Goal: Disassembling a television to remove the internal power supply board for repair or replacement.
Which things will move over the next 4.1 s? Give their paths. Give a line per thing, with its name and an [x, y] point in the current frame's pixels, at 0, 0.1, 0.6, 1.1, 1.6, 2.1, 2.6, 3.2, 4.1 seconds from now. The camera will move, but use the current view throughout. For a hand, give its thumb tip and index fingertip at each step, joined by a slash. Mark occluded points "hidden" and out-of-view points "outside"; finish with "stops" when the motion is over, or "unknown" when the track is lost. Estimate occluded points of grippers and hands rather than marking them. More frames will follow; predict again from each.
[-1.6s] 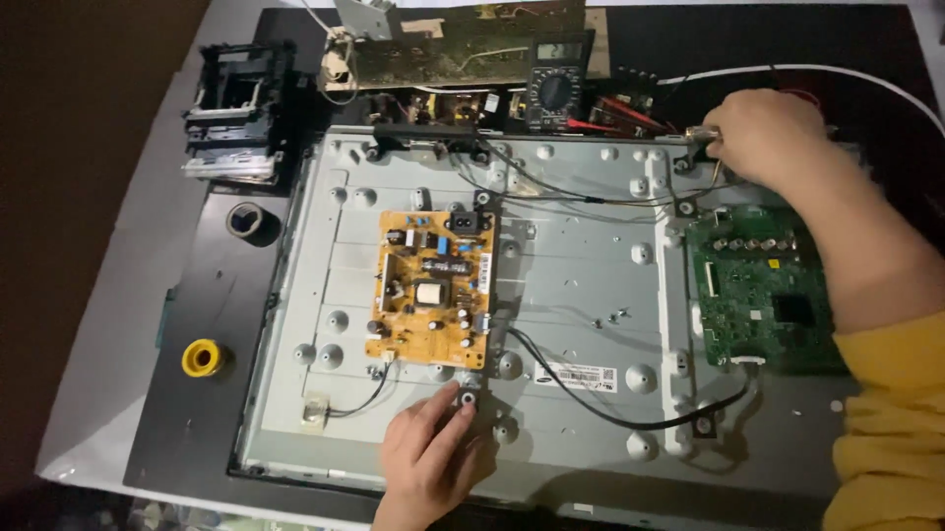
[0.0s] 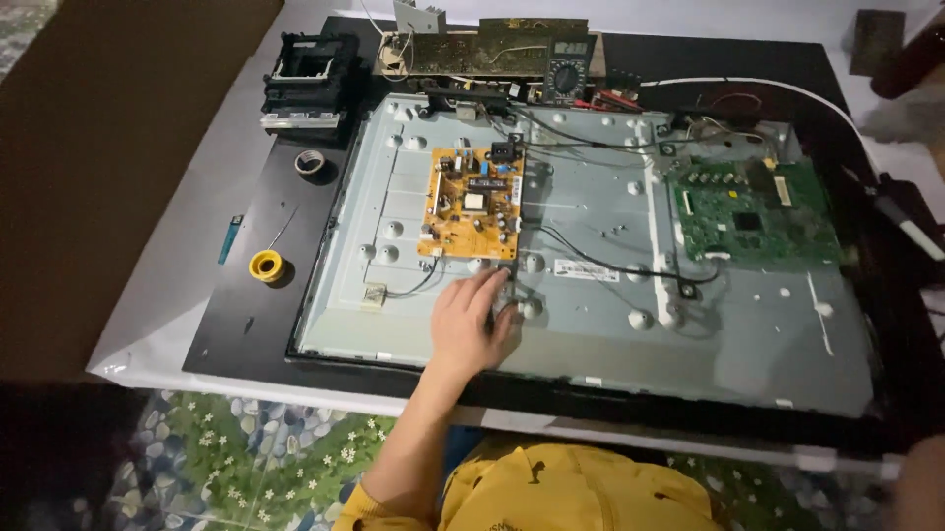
clear-handled screwdriver: hidden hidden [916, 404] [909, 397] [929, 404] [943, 405] outside outside outside

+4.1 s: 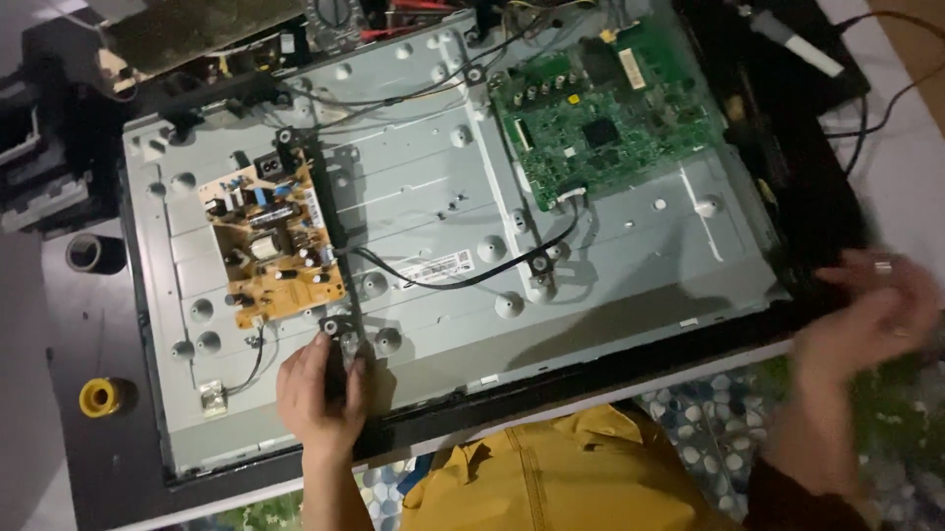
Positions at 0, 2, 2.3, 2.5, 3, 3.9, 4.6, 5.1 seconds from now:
orange power supply board: [272, 240] [272, 240] [272, 240] [272, 240] [276, 238] [239, 263] [239, 251] [256, 241]
clear-handled screwdriver: [892, 283] hidden hidden [365, 166] [332, 188] [315, 218] [331, 210] [326, 218]
left hand: [356, 361]/[324, 336] [287, 358]/[211, 309] [285, 339]/[207, 299] [292, 339]/[201, 287] [194, 255]/[183, 249] [154, 282]/[142, 275] [158, 299]/[135, 282] [254, 382]/[246, 386]

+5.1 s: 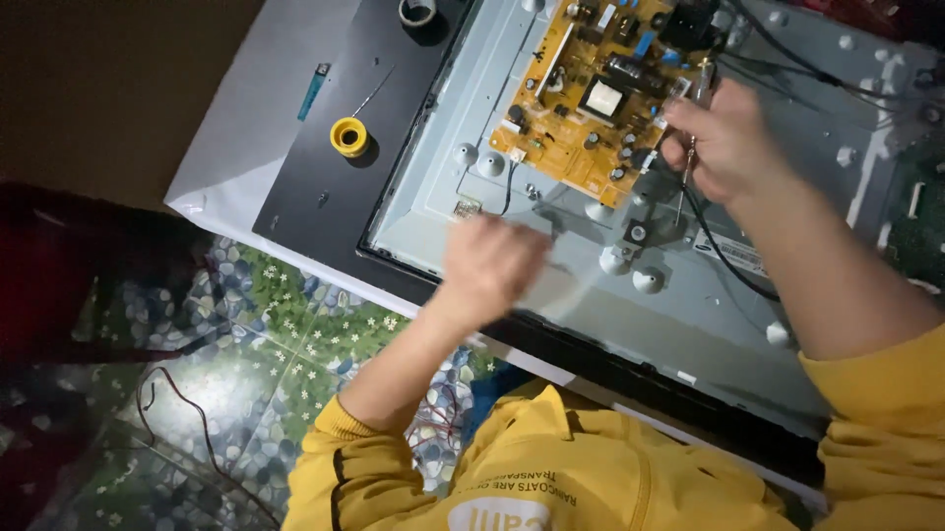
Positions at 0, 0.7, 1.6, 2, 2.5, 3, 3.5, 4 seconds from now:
orange power supply board: [605, 93] [613, 93] [611, 105] [605, 107] [601, 112] [597, 112] [603, 109] [592, 116]
clear-handled screwdriver: [695, 130] [702, 133] [700, 134] [694, 118] [682, 118] [679, 115] [673, 117] [670, 138]
left hand: [543, 231]/[536, 229] [555, 254]/[549, 218] [470, 150]/[478, 131] [501, 164]/[504, 141] [503, 167]/[509, 140] [497, 165]/[504, 142] [520, 112]/[535, 51] [507, 119]/[513, 52]
right hand: [674, 109]/[678, 97] [683, 105]/[686, 87] [665, 110]/[677, 102] [661, 114]/[669, 115] [658, 131]/[677, 144] [654, 134]/[678, 142] [655, 138]/[666, 122] [649, 159]/[658, 131]

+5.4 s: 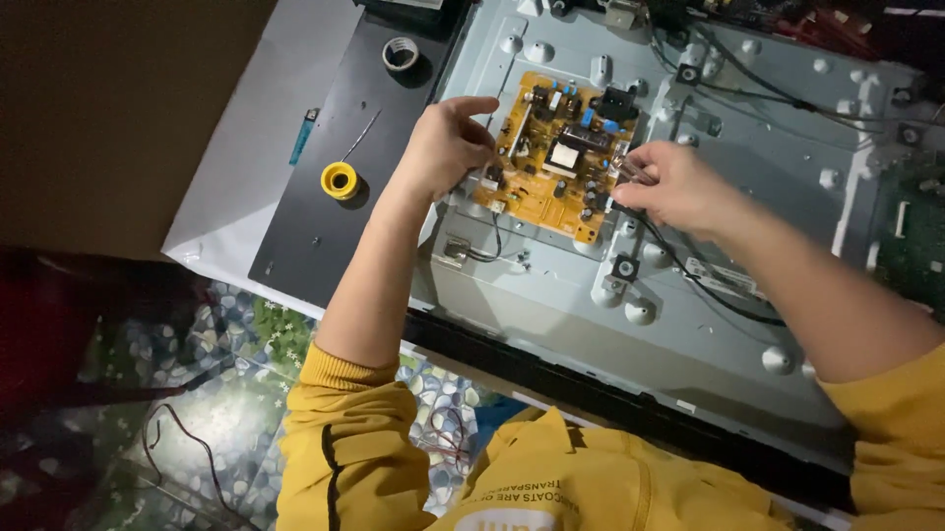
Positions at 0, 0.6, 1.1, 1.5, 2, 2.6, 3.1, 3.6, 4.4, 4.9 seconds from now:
orange power supply board: [563, 153] [562, 159] [561, 162] [562, 161] [566, 156] [570, 138] [568, 135] [568, 136] [571, 130] [572, 127]
clear-handled screwdriver: [633, 173] [637, 173] [638, 172] [639, 175] [642, 172] [644, 157] [652, 146] stops
left hand: [490, 160]/[497, 108] [490, 169]/[505, 114] [491, 171]/[508, 119] [493, 170]/[510, 124] [498, 164]/[514, 108] [503, 149]/[512, 86] [498, 146]/[508, 87] [497, 146]/[504, 88] [500, 142]/[508, 88] [502, 133]/[505, 78]
right hand: [623, 194]/[622, 172] [617, 198]/[630, 168] [617, 198]/[630, 167] [614, 199]/[629, 169] [617, 194]/[632, 166] [629, 187]/[629, 156] [635, 174]/[633, 153] [630, 179]/[629, 154] [632, 176]/[632, 145] [630, 178]/[633, 156]

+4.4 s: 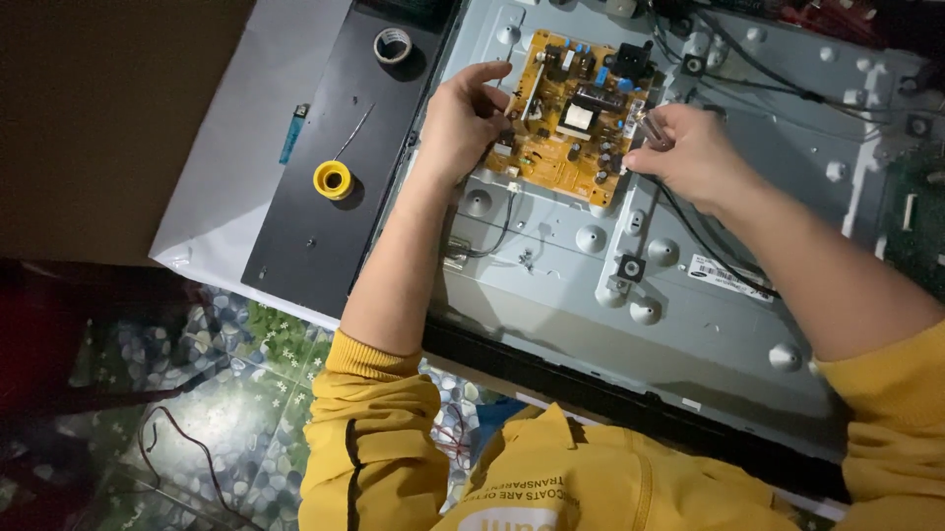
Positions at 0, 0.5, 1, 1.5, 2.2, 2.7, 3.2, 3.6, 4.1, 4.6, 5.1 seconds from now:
short black cable with white plug: [503, 230] [503, 230] [503, 230] [503, 230] [503, 230] [503, 230] [503, 230] [499, 208] [499, 202] [502, 223] [484, 247]
left hand: [501, 128]/[510, 71] [504, 119]/[507, 60] [501, 134]/[510, 76] [498, 137]/[508, 86] [497, 142]/[509, 87] [493, 141]/[509, 89] [487, 142]/[505, 104] [509, 219]/[498, 201] [506, 215]/[496, 203] [506, 234]/[494, 196] [501, 260]/[494, 245]

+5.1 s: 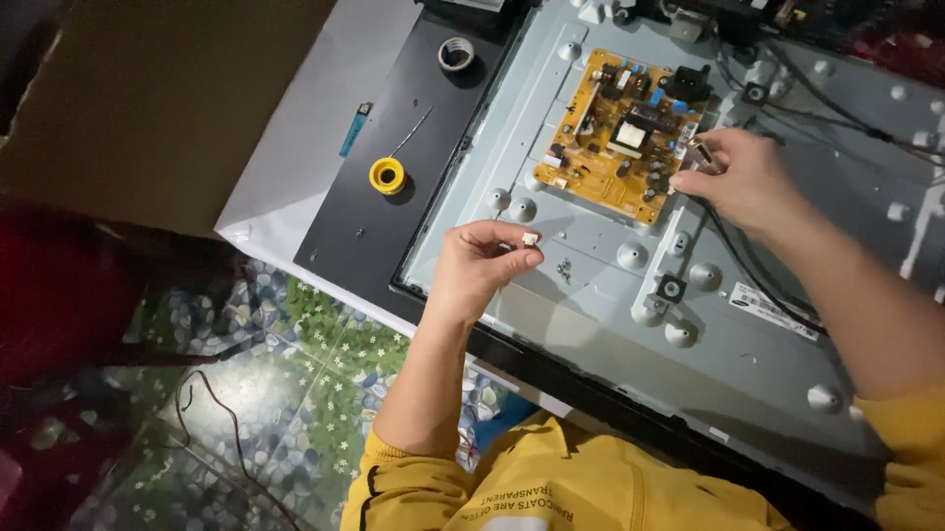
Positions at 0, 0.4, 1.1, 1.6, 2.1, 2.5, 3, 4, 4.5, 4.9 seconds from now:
orange power supply board: [626, 134] [626, 131] [619, 136] [619, 136] [617, 137] [615, 136] [618, 137] [607, 126] stops
clear-handled screwdriver: [704, 155] [705, 152] [697, 158] [694, 158] [691, 157] [689, 158] [691, 159] [605, 162] [556, 171] [556, 170]
short black cable with white plug: [524, 242] [500, 210] [556, 197] [554, 194] [553, 190] [551, 189] [553, 189] [544, 191] [543, 183] [541, 184]
left hand: [539, 255]/[533, 241] [520, 221]/[508, 205] [558, 190]/[543, 197] [558, 198]/[543, 199] [554, 195]/[545, 191] [553, 192]/[545, 192] [553, 192]/[546, 194] [545, 194]/[534, 197] [540, 187]/[531, 190] [537, 185]/[533, 188]
right hand: [684, 185]/[690, 147] [685, 183]/[690, 151] [678, 186]/[686, 151] [677, 186]/[683, 150] [674, 186]/[685, 148] [672, 186]/[685, 147] [674, 187]/[686, 150] [612, 183]/[613, 171] [568, 182]/[582, 188] [572, 180]/[586, 189]

